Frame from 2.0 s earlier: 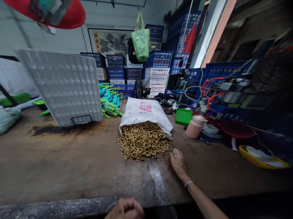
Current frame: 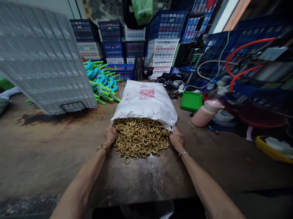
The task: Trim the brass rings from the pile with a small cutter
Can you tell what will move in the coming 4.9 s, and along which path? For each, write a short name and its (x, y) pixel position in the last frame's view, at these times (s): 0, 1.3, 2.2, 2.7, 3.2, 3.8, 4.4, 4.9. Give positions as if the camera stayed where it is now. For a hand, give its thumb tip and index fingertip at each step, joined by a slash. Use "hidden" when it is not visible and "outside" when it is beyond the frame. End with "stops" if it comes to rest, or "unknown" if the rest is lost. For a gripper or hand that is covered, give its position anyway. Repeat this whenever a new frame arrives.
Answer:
white sack of brass rings: (145, 106) (147, 110) stops
small white-handled cutter: (174, 129) (179, 138) (186, 154) (175, 167) (175, 168) (177, 167) (154, 193) (152, 191)
right hand: (172, 133)/(170, 132) (176, 142)/(175, 140) (185, 155)/(184, 149) (174, 168)/(176, 167) (174, 169)/(174, 164) (177, 168)/(175, 165) (147, 191)/(146, 191) (144, 191)/(144, 198)

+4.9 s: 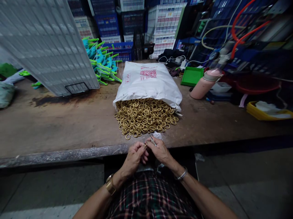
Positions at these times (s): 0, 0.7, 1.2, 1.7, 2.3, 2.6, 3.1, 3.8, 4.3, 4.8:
small white-handled cutter: (153, 141) (147, 147) (145, 140) (138, 135) (144, 139) (146, 140) (143, 139) (145, 139) (140, 145) (143, 138)
small handful of brass rings: (146, 145) (143, 146) (145, 153) (131, 147) (133, 148) hidden hidden hidden hidden hidden
brass ring: hidden hidden hidden hidden (136, 140) (137, 142) (137, 142) (137, 143) (134, 145) (137, 146)
left hand: (146, 145)/(146, 150) (143, 146)/(144, 150) (144, 153)/(145, 159) (130, 147)/(131, 145) (135, 138)/(135, 142) (136, 139)/(136, 144) (138, 142)/(139, 146) (135, 143)/(136, 148) (134, 143)/(134, 147) (134, 145)/(135, 151)
right hand: (147, 141)/(147, 146) (150, 151)/(144, 149) (149, 143)/(145, 141) (140, 136)/(140, 135) (142, 140)/(140, 139) (139, 140)/(139, 141) (138, 139)/(141, 146) (138, 140)/(138, 144) (142, 147)/(138, 147) (145, 140)/(142, 139)

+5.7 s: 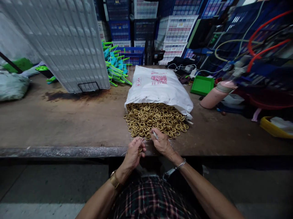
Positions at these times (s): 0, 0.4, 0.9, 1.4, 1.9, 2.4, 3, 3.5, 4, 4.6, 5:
small white-handled cutter: (155, 135) (154, 140) (153, 144) (150, 145) (136, 142) (137, 143) (153, 137) (151, 141) (154, 141) (149, 145) (150, 138)
small handful of brass rings: (140, 150) hidden hidden hidden (124, 158) (125, 155) (138, 153) hidden hidden hidden (141, 158)
brass ring: (148, 136) (146, 141) (147, 143) (147, 146) hidden hidden hidden hidden hidden hidden hidden
brass ring: (137, 139) (137, 139) (137, 139) (137, 139) hidden hidden (143, 141) (145, 143) (148, 143) (146, 144) (145, 146)
left hand: (143, 138)/(143, 141) (145, 140)/(146, 144) (146, 143)/(146, 148) (149, 148)/(148, 154) (126, 145)/(127, 149) (126, 144)/(126, 147) (141, 141)/(142, 140) (145, 143)/(146, 146) (148, 143)/(148, 147) (148, 142)/(146, 147) (144, 146)/(145, 152)
right hand: (151, 134)/(149, 133) (148, 139)/(149, 143) (151, 144)/(150, 147) (152, 148)/(147, 146) (139, 145)/(136, 139) (142, 145)/(139, 143) (145, 137)/(147, 141) (146, 139)/(147, 143) (149, 139)/(150, 145) (153, 149)/(148, 146) (153, 140)/(150, 139)

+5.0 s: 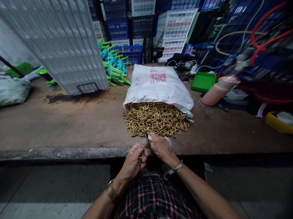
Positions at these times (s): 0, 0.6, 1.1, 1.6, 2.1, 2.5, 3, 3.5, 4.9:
small white-handled cutter: (150, 137) (149, 130) (159, 130) (159, 131) (157, 133) (154, 136) (154, 136) (153, 135) (150, 138)
small handful of brass rings: (140, 158) (136, 155) (140, 149) hidden hidden hidden hidden hidden (135, 153)
brass ring: hidden hidden (154, 131) (148, 137) (148, 139) (147, 139) (147, 139) (145, 140) hidden
left hand: (143, 146)/(144, 152) (137, 144)/(139, 146) (145, 140)/(143, 142) (145, 140)/(147, 137) (146, 140)/(149, 140) (147, 140)/(148, 142) (146, 138)/(145, 141) (145, 139)/(145, 143) (139, 141)/(139, 145)
right hand: (152, 140)/(149, 138) (147, 131)/(147, 133) (154, 133)/(153, 132) (151, 134)/(151, 134) (149, 134)/(151, 138) (148, 136)/(149, 140) (148, 134)/(149, 138) (148, 134)/(149, 140) (144, 137)/(144, 145)

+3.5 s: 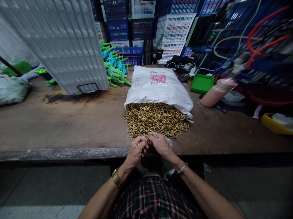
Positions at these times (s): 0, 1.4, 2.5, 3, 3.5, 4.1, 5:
small white-handled cutter: (154, 136) (151, 138) (155, 141) (156, 141) (157, 142) (160, 142) (152, 149)
small handful of brass rings: hidden (137, 153) (143, 154) (145, 154) (145, 154) (146, 157) (146, 157)
brass ring: hidden (143, 141) (147, 143) (148, 146) (149, 148) stops
left hand: (146, 140)/(146, 143) (141, 141)/(141, 145) (147, 142)/(145, 146) (150, 142)/(150, 145) (149, 146)/(149, 147) (150, 149)/(151, 149) (151, 146)/(147, 149)
right hand: (149, 135)/(150, 140) (146, 137)/(146, 145) (149, 140)/(146, 142) (149, 140)/(148, 144) (150, 142)/(149, 145) (155, 141)/(154, 146) (159, 152)/(153, 148)

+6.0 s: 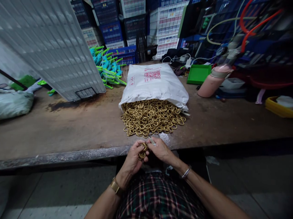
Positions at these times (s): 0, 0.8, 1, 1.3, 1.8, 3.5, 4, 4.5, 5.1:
small white-handled cutter: (152, 142) (155, 140) (154, 140) (152, 140) (154, 140) (178, 129) (173, 132) stops
small handful of brass rings: (142, 155) (140, 155) (140, 155) (139, 149) (143, 153) hidden hidden hidden hidden
left hand: (145, 144)/(145, 144) (142, 143)/(145, 143) (143, 143)/(144, 145) (146, 144)/(147, 148) (145, 144)/(146, 148) (156, 155)/(156, 156) unknown
right hand: (148, 143)/(148, 146) (148, 140)/(147, 141) (147, 141)/(147, 144) (146, 140)/(148, 145) (150, 141)/(149, 144) (173, 127)/(174, 129) (174, 132)/(172, 131) (176, 133)/(171, 131) (165, 131)/(163, 133)

